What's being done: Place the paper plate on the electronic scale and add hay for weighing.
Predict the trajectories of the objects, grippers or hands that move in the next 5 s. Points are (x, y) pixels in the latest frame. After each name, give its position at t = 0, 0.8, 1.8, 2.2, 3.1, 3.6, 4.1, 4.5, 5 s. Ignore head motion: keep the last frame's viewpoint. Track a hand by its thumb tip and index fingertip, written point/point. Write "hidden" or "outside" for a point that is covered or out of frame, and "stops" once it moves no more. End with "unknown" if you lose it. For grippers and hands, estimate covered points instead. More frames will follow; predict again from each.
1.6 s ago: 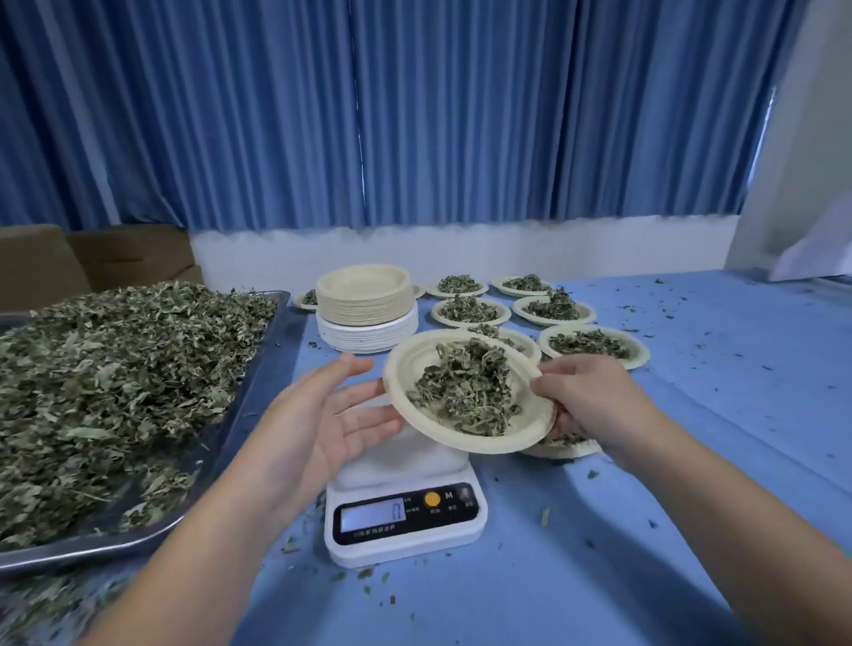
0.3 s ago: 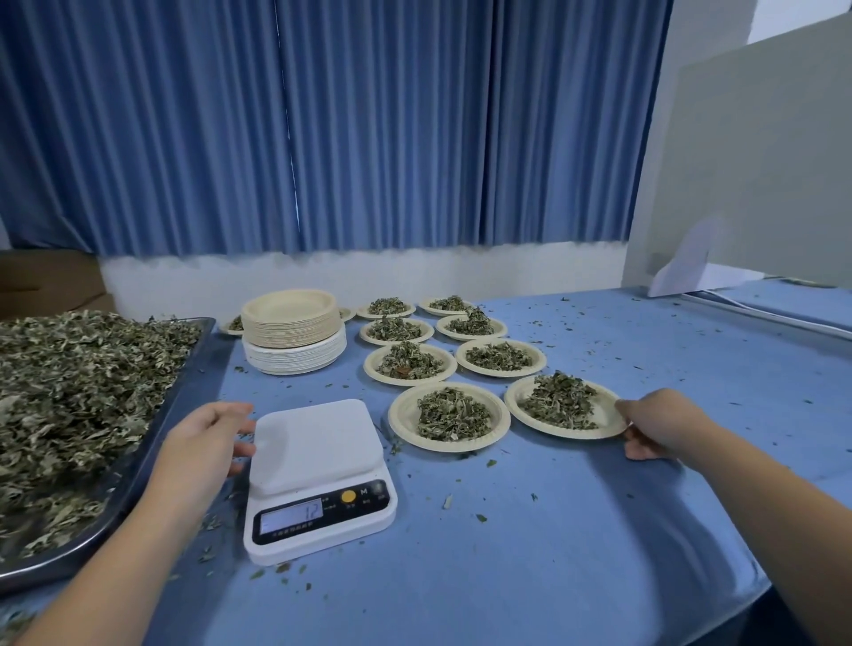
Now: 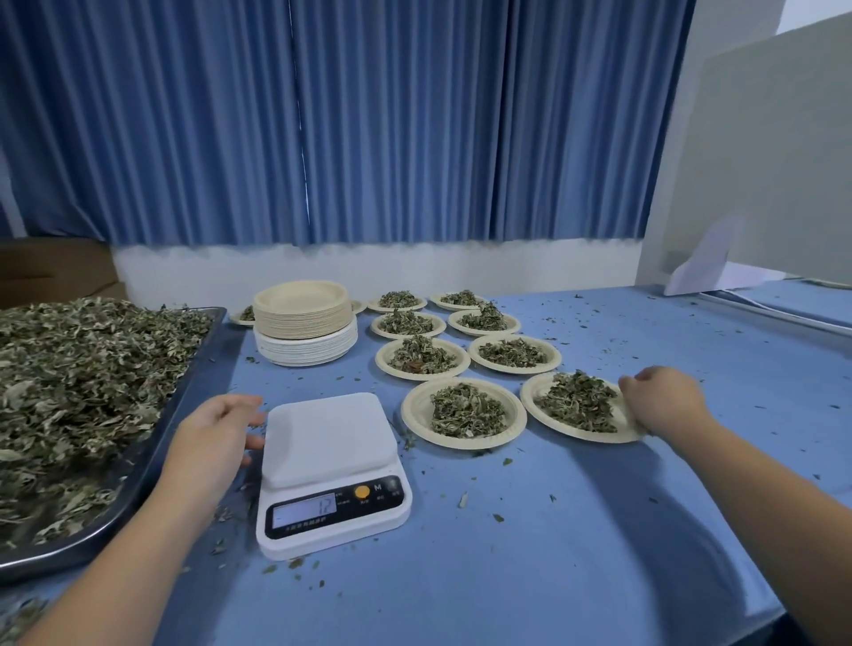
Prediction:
beige paper plate with hay: (583, 406) hidden hidden hidden (550, 401) stops
beige paper plate: (301, 297) (301, 297) (289, 297) (290, 293) (317, 396) (326, 426) (335, 427) stops
left hand: (248, 403)/(264, 400) (230, 403)/(245, 402) (235, 401)/(249, 399) (237, 400)/(251, 400) (216, 392)/(232, 390) (184, 386)/(205, 376) (131, 375)/(126, 356) (132, 429)/(121, 393) (132, 417)/(141, 389)
right hand: (632, 382)/(635, 406) (341, 312)/(343, 327) (299, 311)/(297, 318) (303, 300)/(304, 307) (355, 426)/(335, 424) (359, 453)/(351, 443) (379, 382)/(377, 402) (378, 382)/(379, 405) (386, 375)/(389, 400)

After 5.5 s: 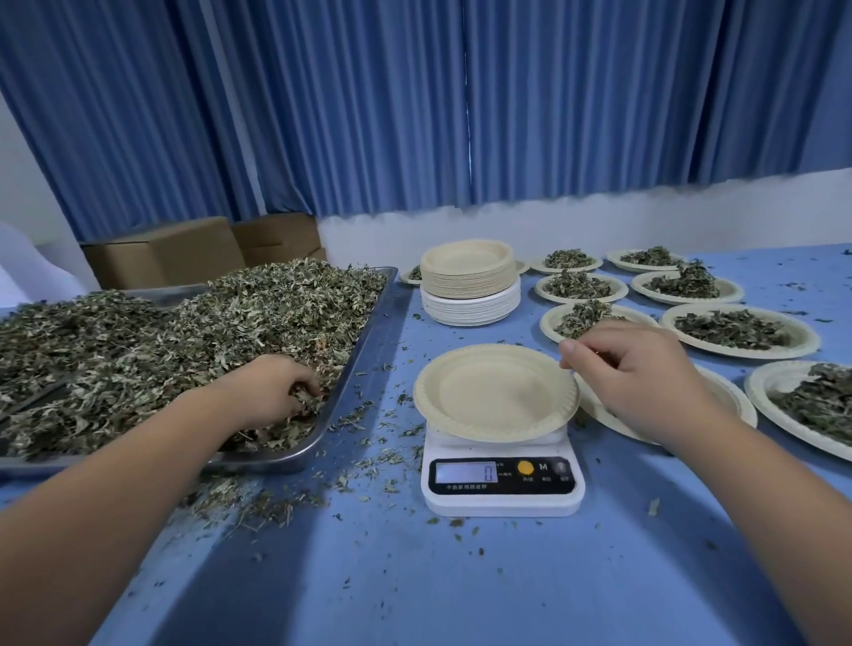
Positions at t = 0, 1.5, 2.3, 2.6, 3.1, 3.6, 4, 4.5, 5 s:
handful of dried hay: (298, 397) (506, 370) (489, 394) stops
small bunch of dried hay: hidden hidden hidden hidden hidden hidden (295, 417) (268, 371) (251, 347)
left hand: (298, 404)/(317, 390) (532, 335)/(529, 339) (514, 304)/(462, 346) (439, 308)/(423, 354) (261, 315)/(284, 373) (311, 425)/(296, 411) (266, 417)/(298, 409) (271, 371)/(287, 354) (273, 340)/(274, 312)
right hand: (563, 343)/(560, 372) (576, 341)/(573, 369) (573, 344)/(569, 372) (550, 345)/(547, 365) (482, 389)/(477, 405) (515, 361)/(513, 384) (527, 356)/(520, 381) (536, 352)/(536, 380) (542, 348)/(538, 374)

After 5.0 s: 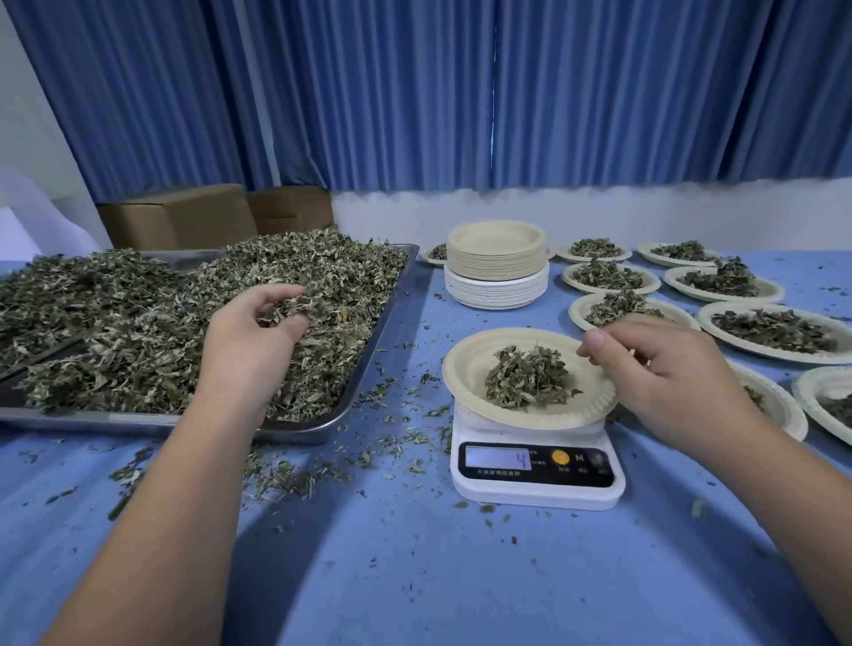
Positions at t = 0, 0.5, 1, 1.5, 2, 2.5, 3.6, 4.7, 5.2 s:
small bunch of dried hay: (278, 313) (475, 282) (509, 353) (514, 359) (514, 359) (514, 359) hidden hidden hidden
pinch of dried hay: hidden hidden hidden hidden hidden hidden (332, 352) (415, 310) (530, 330)
left hand: (302, 308)/(305, 278) (482, 284)/(489, 259) (528, 278)/(526, 305) (425, 310)/(434, 319) (446, 321)/(445, 338) (328, 376)/(350, 376) (317, 350)/(342, 346) (412, 310)/(435, 298) (521, 323)/(560, 279)
right hand: (593, 334)/(581, 362) (601, 328)/(595, 357) (608, 322)/(608, 356) (609, 331)/(608, 358) (598, 350)/(605, 357) (602, 345)/(602, 353) (534, 359)/(510, 349) (604, 316)/(572, 344) (622, 308)/(602, 349)

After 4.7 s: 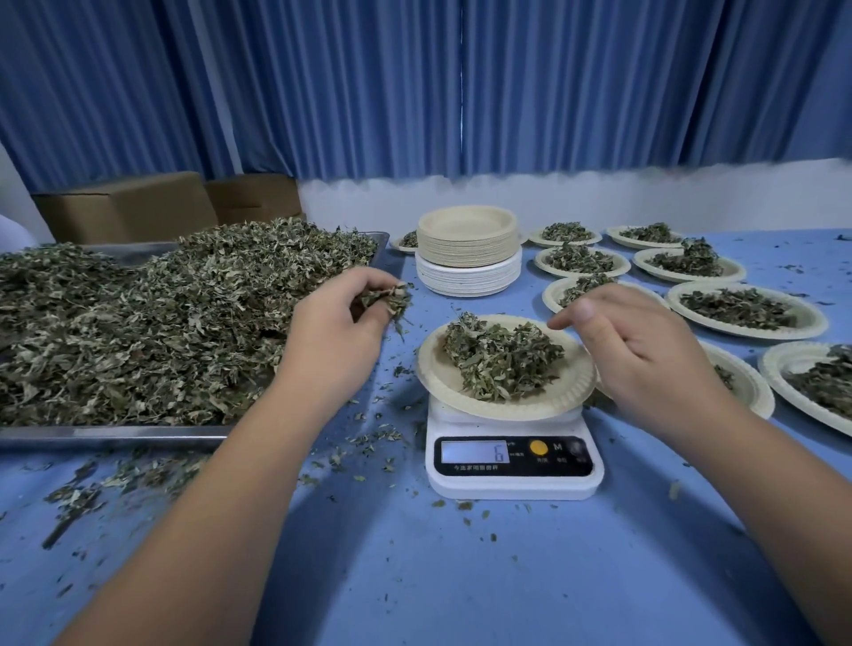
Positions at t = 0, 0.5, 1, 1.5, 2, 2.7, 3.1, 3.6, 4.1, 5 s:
pinch of dried hay: (383, 300) (505, 317) (501, 317) (507, 311) (502, 306) (495, 284) (422, 308) hidden hidden hidden
left hand: (380, 300)/(404, 287) (495, 310)/(534, 263) (492, 305)/(530, 270) (500, 298)/(516, 289) (478, 295)/(517, 273) (496, 283)/(506, 236) (399, 283)/(429, 297) (306, 282)/(319, 319) (451, 242)/(455, 272) (319, 361)/(329, 347)
right hand: (579, 300)/(548, 330) (598, 291)/(578, 334) (606, 288)/(579, 330) (609, 286)/(586, 331) (607, 283)/(584, 329) (609, 287)/(586, 330) (605, 288)/(586, 334) (605, 296)/(582, 333) (598, 296)/(575, 335) (596, 299)/(583, 338)

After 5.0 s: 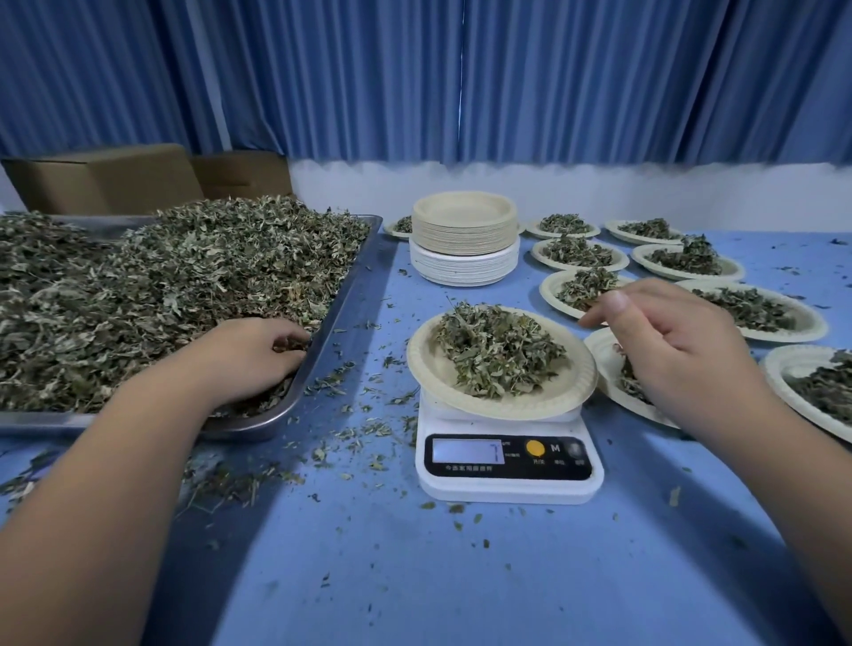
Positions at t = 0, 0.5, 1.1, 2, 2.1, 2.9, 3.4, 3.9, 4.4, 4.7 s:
beige paper plate: (502, 361) (503, 362) (527, 351) outside outside outside outside hidden hidden hidden
left hand: (304, 348)/(316, 334) (416, 315)/(418, 302) (430, 327)/(445, 301) outside outside outside (790, 407)/(803, 397) (333, 280)/(355, 279) (306, 303)/(318, 320) (303, 309)/(315, 326)
right hand: (604, 294)/(586, 334) (577, 337)/(582, 351) (598, 341)/(584, 358) outside outside outside outside (651, 252)/(631, 276) (448, 225)/(456, 207) (462, 222)/(465, 239)

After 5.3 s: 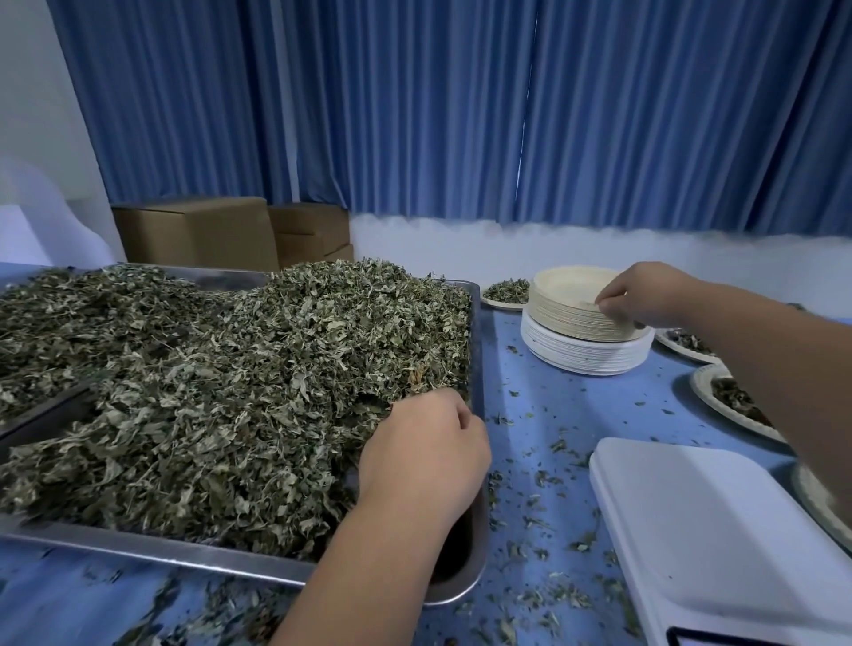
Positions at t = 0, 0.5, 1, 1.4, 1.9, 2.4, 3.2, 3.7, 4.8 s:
beige paper plate: (584, 288) (584, 289) (591, 264) (611, 327) (728, 505) (737, 517) stops
handful of dried hay: hidden hidden hidden hidden hidden hidden hidden (465, 525) (653, 387)
left hand: (462, 412)/(472, 431) (466, 409)/(472, 428) (469, 409)/(475, 428) (472, 417)/(480, 437) (474, 428)/(487, 451) (447, 341)/(448, 357) (514, 473)/(457, 450) (513, 531)/(451, 572) (705, 324)/(665, 373)
right hand: (609, 303)/(600, 316) (608, 307)/(610, 318) (601, 277)/(603, 287) (659, 372)/(646, 371) (824, 592)/(785, 588) outside/(829, 540) outside outside outside

